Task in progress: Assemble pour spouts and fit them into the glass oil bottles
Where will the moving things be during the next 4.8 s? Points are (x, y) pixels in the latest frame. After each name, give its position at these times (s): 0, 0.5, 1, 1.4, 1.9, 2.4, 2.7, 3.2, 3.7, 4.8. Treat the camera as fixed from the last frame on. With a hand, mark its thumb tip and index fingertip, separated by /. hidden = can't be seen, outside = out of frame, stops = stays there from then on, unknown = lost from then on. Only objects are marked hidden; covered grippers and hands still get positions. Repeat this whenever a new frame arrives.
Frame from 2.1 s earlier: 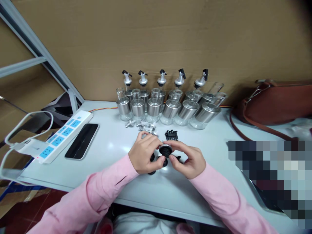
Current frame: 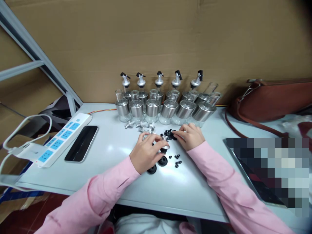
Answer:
silver pour spout with black stopper: (165, 146) (164, 145) (164, 146) (165, 146) (166, 145) (164, 144) (162, 144) (160, 147) (158, 148) (157, 147)
black flip lever: (174, 134) (173, 134) (174, 133) (173, 134) (173, 136) (170, 135) (168, 135) (164, 137) (163, 136) (167, 136)
left hand: (163, 151)/(167, 146) (162, 150)/(166, 145) (164, 152)/(167, 146) (165, 151)/(169, 148) (166, 151)/(169, 145) (164, 151)/(166, 145) (161, 151)/(165, 145) (162, 152)/(163, 148) (161, 153)/(161, 151) (159, 149)/(160, 147)
right hand: (174, 133)/(172, 133) (173, 133)/(171, 133) (175, 132)/(173, 132) (173, 135)/(175, 135) (174, 139)/(177, 139) (173, 140)/(174, 140) (172, 141)/(172, 140) (170, 145)/(172, 140) (170, 145)/(173, 151) (167, 147)/(168, 146)

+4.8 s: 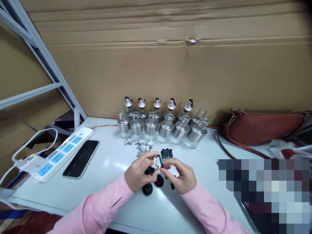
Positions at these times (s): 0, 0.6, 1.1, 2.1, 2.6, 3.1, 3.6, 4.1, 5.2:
silver pour spout with black stopper: (154, 166) (159, 166) (159, 167) (163, 172) (165, 164) (167, 161) (171, 157) (181, 152) (179, 156)
black flip lever: (160, 159) (164, 157) (164, 158) (166, 164) (171, 157) (173, 154) (178, 149) (190, 149) (189, 155)
glass oil bottle with steel sleeve: (124, 125) (124, 125) (124, 125) (124, 125) (124, 125) (124, 125) (125, 136) (149, 157) (146, 154)
left hand: (156, 169)/(156, 167) (158, 171)/(162, 169) (160, 174)/(162, 171) (162, 179)/(166, 173) (137, 142)/(128, 130) (128, 130)/(123, 124) (130, 141)/(120, 130) (146, 164)/(150, 153) (144, 161)/(148, 149)
right hand: (163, 168)/(164, 167) (169, 165)/(169, 167) (168, 165)/(165, 162) (168, 169)/(157, 168) (172, 160)/(163, 160) (174, 157)/(165, 156) (179, 153)/(170, 148) (189, 153)/(187, 145) (188, 162)/(189, 151)

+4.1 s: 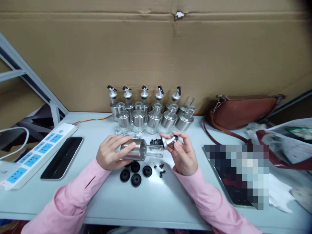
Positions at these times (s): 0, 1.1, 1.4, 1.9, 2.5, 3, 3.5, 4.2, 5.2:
silver pour spout with black stopper: (167, 142) (164, 147) (160, 147) (153, 139) (95, 108) (105, 104) stops
black flip lever: (175, 138) (174, 145) (169, 145) (163, 135) (92, 100) (103, 97) stops
glass oil bottle with steel sleeve: (136, 150) (131, 147) (129, 148) (128, 141) (102, 124) (109, 120) stops
silver pour spout: (116, 136) (116, 136) (116, 136) (116, 136) (116, 136) (116, 136) (116, 136) (116, 136) (146, 160)
left hand: (133, 157)/(136, 146) (131, 154)/(134, 142) (130, 154)/(132, 142) (129, 148)/(127, 135) (111, 125)/(98, 122) (114, 125)/(107, 117) (109, 129)/(111, 131) (117, 140)/(115, 137) (139, 159)/(139, 160)
right hand: (175, 142)/(174, 135) (174, 151)/(175, 141) (170, 152)/(171, 141) (167, 151)/(168, 132) (174, 144)/(173, 129) (176, 142)/(172, 131) (168, 143)/(167, 136) (164, 146)/(160, 144) (153, 161)/(150, 155)

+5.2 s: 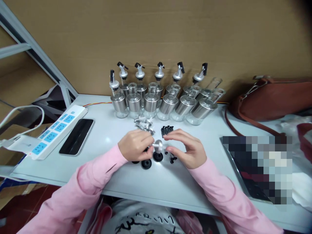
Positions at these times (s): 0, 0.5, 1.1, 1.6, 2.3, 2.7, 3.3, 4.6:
silver pour spout: (157, 146) (161, 153) (163, 148) (164, 146) (164, 146) (163, 147) (163, 146) (164, 144)
small black spout tip cap: (173, 153) (173, 153) (173, 153) (173, 153) (173, 152) (169, 152) (174, 149) (172, 139)
left hand: (151, 144)/(150, 145) (159, 152)/(155, 151) (163, 157)/(163, 145) (160, 156)/(164, 148) stops
right hand: (166, 147)/(164, 141) (164, 162)/(164, 152) (166, 151)/(168, 149) (176, 152)/(168, 153) (173, 154)/(167, 152) (169, 154)/(166, 154) (175, 148)/(173, 147) (175, 139)/(166, 135)

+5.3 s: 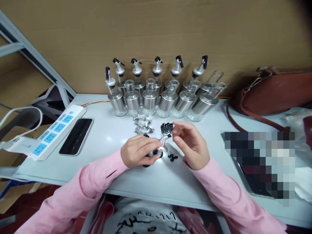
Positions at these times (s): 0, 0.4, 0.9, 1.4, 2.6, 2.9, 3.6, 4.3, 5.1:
silver pour spout: (163, 143) (163, 143) (163, 145) (162, 144) (165, 143) (179, 139) (181, 138) (165, 153) (166, 156)
small black spout tip cap: (170, 135) (170, 136) (170, 138) (168, 138) (171, 137) (190, 131) (193, 134) (176, 157) (180, 154)
round black stopper: (159, 153) (159, 153) (159, 153) (159, 153) (159, 153) (158, 154) (160, 139) (160, 140) (161, 144)
left hand: (159, 155)/(163, 145) (160, 155)/(164, 145) (160, 156)/(164, 146) (159, 155)/(164, 146) (159, 155)/(161, 142) (159, 155)/(163, 150) (155, 146)/(161, 143) (154, 145)/(157, 144) (154, 149)/(160, 146)
right hand: (174, 137)/(173, 123) (173, 136)/(167, 134) (173, 137)/(167, 136) (170, 138)/(166, 137) (172, 139)/(163, 137) (188, 132)/(177, 131) (191, 136)/(181, 132) (174, 166)/(167, 151) (177, 163)/(168, 151)

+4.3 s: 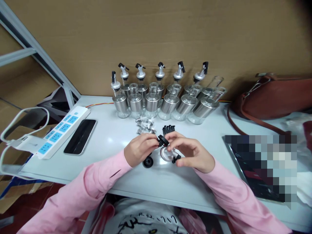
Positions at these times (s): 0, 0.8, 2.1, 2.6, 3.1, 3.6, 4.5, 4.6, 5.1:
silver pour spout: (167, 153) (169, 156) (173, 141) (170, 142) (162, 136) (162, 139) (160, 144) stops
round black stopper: (162, 141) (163, 144) (164, 147) (164, 148) (160, 143) (162, 146) (160, 150) stops
left hand: (156, 146)/(159, 145) (157, 149)/(162, 147) (160, 152)/(161, 148) (160, 153)/(162, 147) (159, 151)/(162, 133) (160, 154)/(163, 138) (159, 157)/(156, 147) stops
right hand: (176, 166)/(169, 151) (180, 163)/(170, 152) (174, 140)/(171, 137) (171, 142)/(168, 138) (164, 151)/(162, 136) (167, 152)/(162, 139) (165, 156)/(159, 143) (165, 157)/(159, 145) (165, 157)/(160, 147)

